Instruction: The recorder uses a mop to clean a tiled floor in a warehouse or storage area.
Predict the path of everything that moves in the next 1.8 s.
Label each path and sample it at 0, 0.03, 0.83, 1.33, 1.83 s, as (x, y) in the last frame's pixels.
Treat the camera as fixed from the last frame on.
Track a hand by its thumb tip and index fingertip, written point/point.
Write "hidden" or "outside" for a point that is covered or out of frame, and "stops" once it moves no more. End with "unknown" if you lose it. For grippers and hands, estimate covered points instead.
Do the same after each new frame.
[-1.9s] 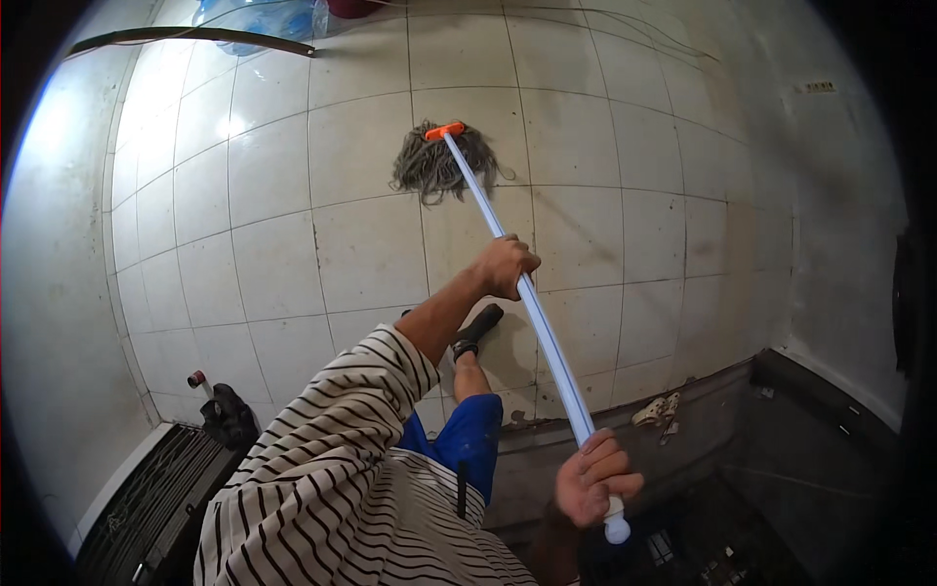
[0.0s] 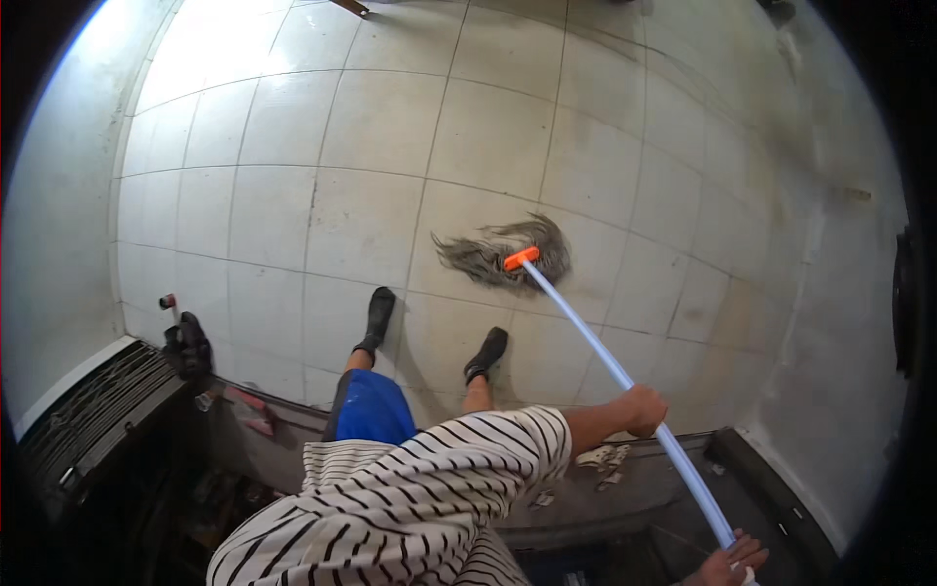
string mop with light blue handle and orange clamp: (597, 346) (595, 348) (392, 279) (411, 288) (237, 269)
left hand: (634, 423)/(634, 417) (641, 428)/(641, 421) (477, 336)/(476, 333) (503, 354)/(503, 351) (318, 283)/(312, 278)
right hand: (731, 549)/(729, 544) (738, 560)/(734, 554) (628, 452)/(636, 455) (660, 488)/(664, 491) (331, 405)/(337, 406)

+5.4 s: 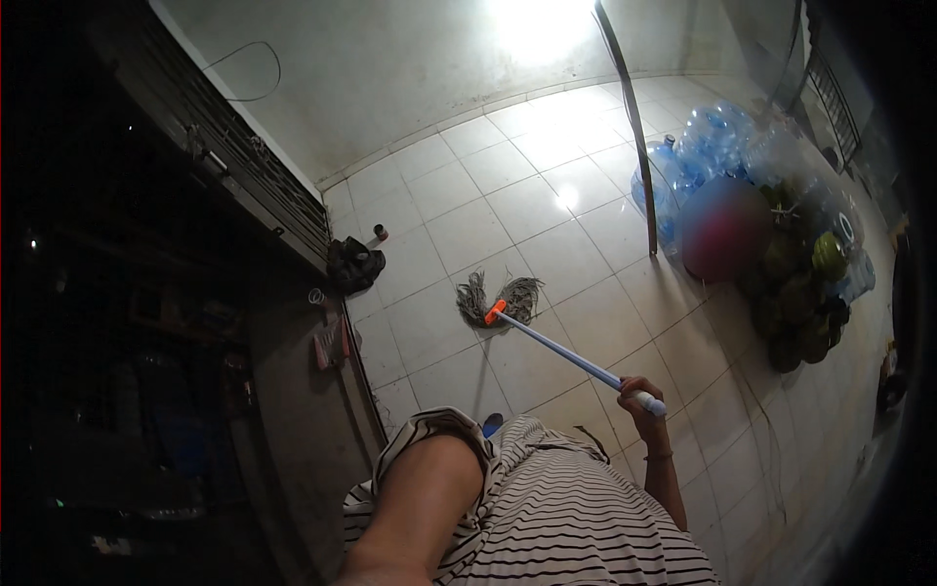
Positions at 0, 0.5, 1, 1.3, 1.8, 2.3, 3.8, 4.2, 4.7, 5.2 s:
string mop with light blue handle and orange clamp: (556, 349) (551, 351) (539, 360) (533, 350) (461, 258) (443, 167) (357, 190) (353, 189) (393, 203) (381, 171)
right hand: (620, 399)/(626, 393) (605, 409)/(610, 395) (611, 454)/(599, 440) (622, 460)/(621, 442) (511, 330)/(518, 325) (465, 197)/(468, 203) (380, 198)/(388, 195) (370, 198)/(374, 203) (408, 189)/(419, 200) (372, 199)/(371, 205)

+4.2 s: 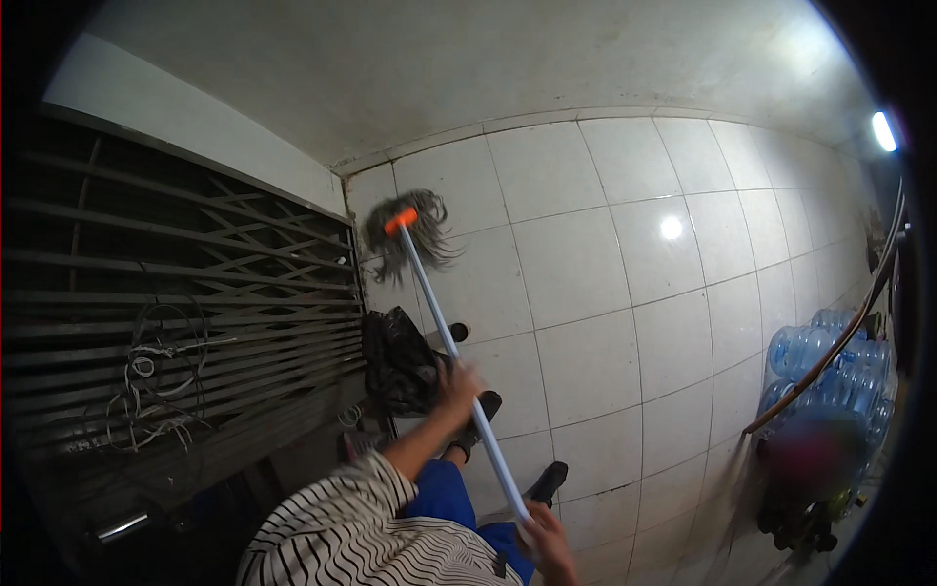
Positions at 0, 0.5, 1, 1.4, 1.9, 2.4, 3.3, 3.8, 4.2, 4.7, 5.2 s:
string mop with light blue handle and orange clamp: (444, 331) (530, 396) (514, 299) (556, 465) (615, 418) (609, 511) (601, 563) (595, 545) (602, 584) (556, 565) (624, 572)
left hand: (478, 379)/(477, 370) (564, 481)/(563, 481) (511, 351)/(515, 343) (547, 573)/(551, 567) (578, 484)/(579, 477) (595, 580)/(594, 579) outside outside/(602, 585) outside (577, 567)/(577, 563) (652, 581)/(652, 579)
right hand: (525, 520)/(525, 507) outside (521, 494)/(514, 493) outside outside outside outside outside outside outside outside

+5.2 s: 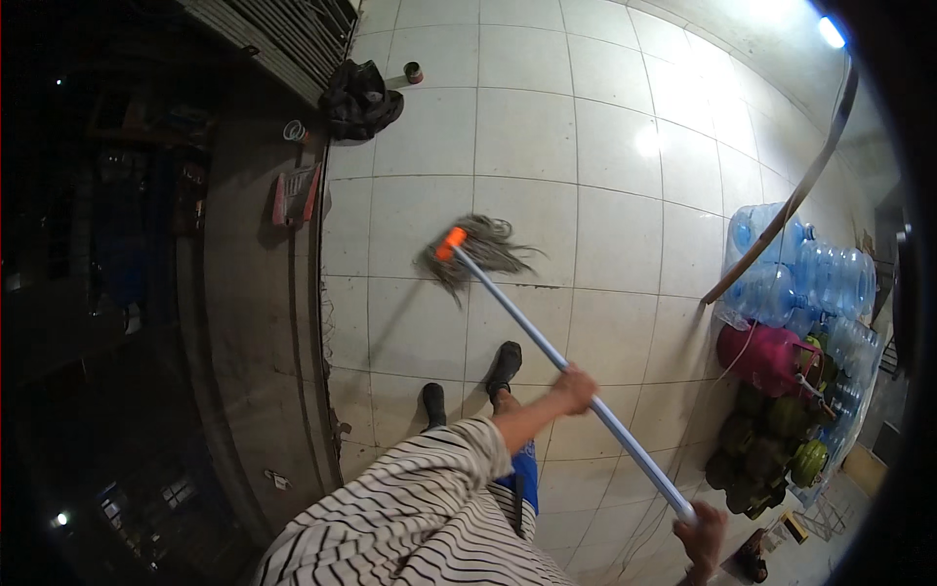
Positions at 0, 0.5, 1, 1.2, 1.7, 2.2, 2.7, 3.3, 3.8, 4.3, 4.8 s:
string mop with light blue handle and orange clamp: (536, 337) (426, 381) (448, 344) (437, 339) (441, 336) (415, 358) (517, 412) (481, 381) (522, 478) (534, 437) (569, 336)
left hand: (581, 401)/(581, 400) (525, 442)/(523, 444) (491, 400)/(489, 398) (476, 392)/(473, 389) (486, 398)/(484, 395) (486, 405)/(482, 402) (578, 474)/(572, 472) (500, 425)/(497, 425) (531, 553)/(530, 553) (523, 498)/(523, 498) (555, 379)/(555, 376)
right hand: (679, 527)/(688, 511) (655, 574)/(668, 556) (528, 556)/(545, 545) (513, 548)/(525, 539) (527, 544)/(539, 536) (567, 534)/(575, 515) outside (533, 563)/(542, 555) outside outside (501, 525)/(505, 526)

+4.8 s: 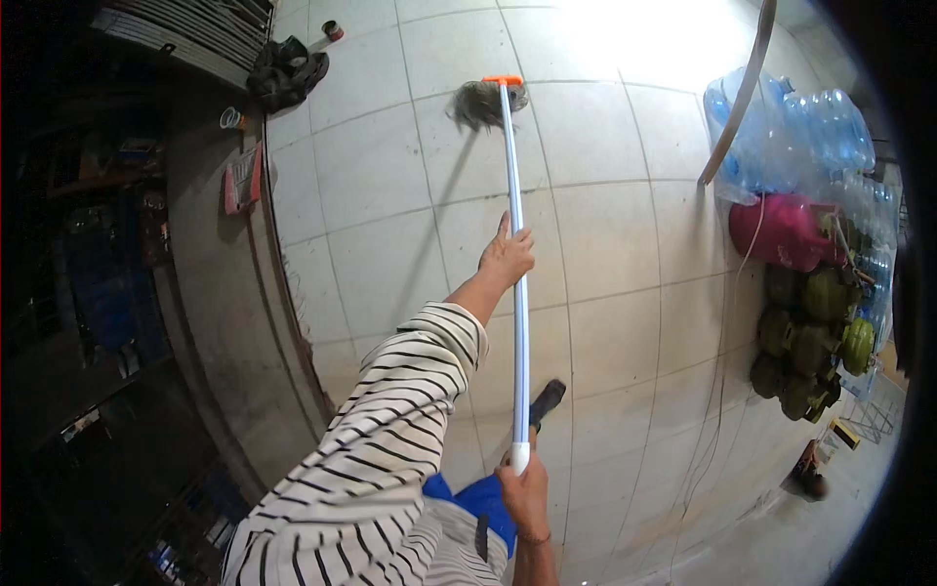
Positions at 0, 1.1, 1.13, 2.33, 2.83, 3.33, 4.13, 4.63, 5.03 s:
string mop with light blue handle and orange clamp: (515, 205) (512, 238) (545, 279) (544, 291) (518, 293) (704, 310) (600, 406) (613, 360) (615, 307)
left hand: (520, 272)/(519, 268) (602, 376)/(600, 376) (598, 413)/(597, 414) (607, 360)/(607, 358) (562, 320)/(559, 318) (736, 370)/(736, 367) (645, 483)/(643, 482) (619, 444)/(618, 442) (617, 402)/(617, 400)
right hand: (506, 477)/(512, 478) (641, 525)/(642, 519) (641, 554)/(642, 546) (751, 497)/(758, 489) (739, 412)/(741, 403) (809, 503)/(824, 487) outside (652, 577)/(654, 581) (634, 552)/(643, 543)

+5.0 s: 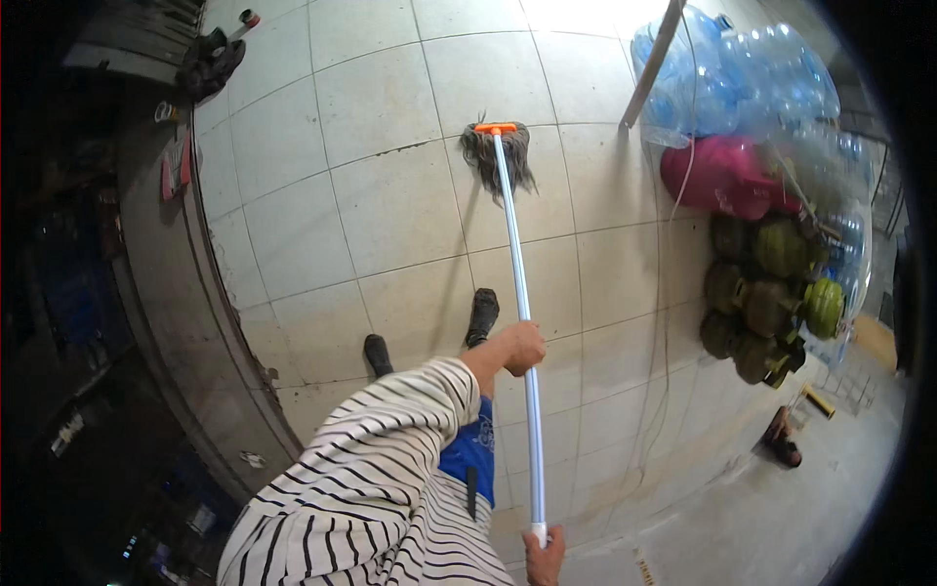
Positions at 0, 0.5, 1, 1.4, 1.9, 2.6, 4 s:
string mop with light blue handle and orange clamp: (517, 264) (479, 323) (339, 317) (554, 365) (357, 388) (360, 432) (286, 524)
left hand: (523, 368)/(524, 366) (555, 394)/(552, 395) (399, 340)/(393, 338) (623, 427)/(622, 424) (429, 405)/(429, 402) (427, 444)/(423, 441) (328, 477)/(322, 472)
right hand: (538, 539)/(554, 531) (674, 540)/(697, 540) (545, 403)/(564, 388) (732, 532)/(749, 541) (540, 486)/(562, 489) (541, 500)/(560, 507) (465, 574)/(473, 568)

